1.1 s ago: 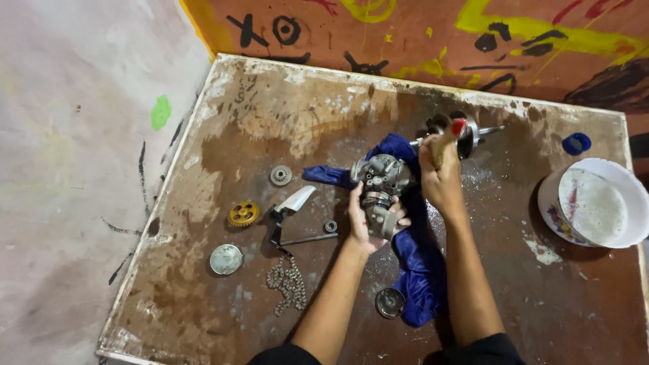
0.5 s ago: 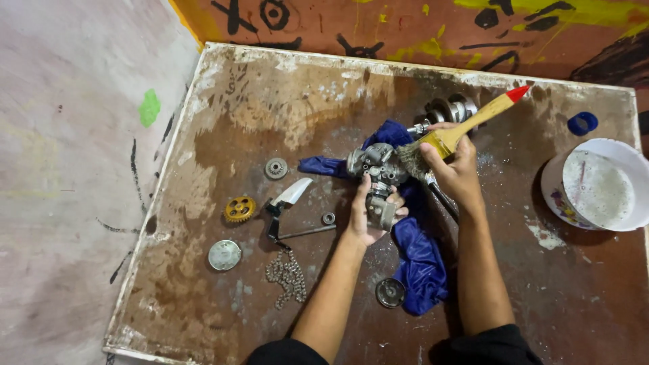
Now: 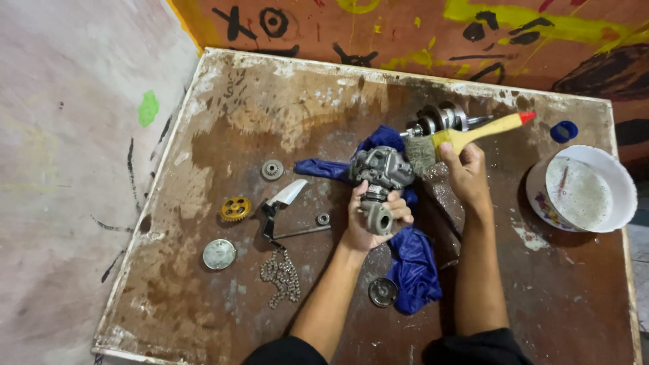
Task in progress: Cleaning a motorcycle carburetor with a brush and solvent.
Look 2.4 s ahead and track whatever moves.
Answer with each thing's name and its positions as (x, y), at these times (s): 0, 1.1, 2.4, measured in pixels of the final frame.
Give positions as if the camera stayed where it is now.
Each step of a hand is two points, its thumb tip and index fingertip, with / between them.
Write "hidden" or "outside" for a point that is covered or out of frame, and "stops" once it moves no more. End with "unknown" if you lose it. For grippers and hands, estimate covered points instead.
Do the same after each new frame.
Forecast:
gray metal carburetor: (380, 180) (359, 152) (361, 150)
wooden paintbrush with red tip: (464, 137) (434, 176) (440, 158)
left hand: (363, 180)/(390, 196) (347, 169)/(372, 170) (378, 168)/(363, 154)
right hand: (442, 148)/(438, 148) (405, 173)/(403, 159) (412, 144)/(406, 140)

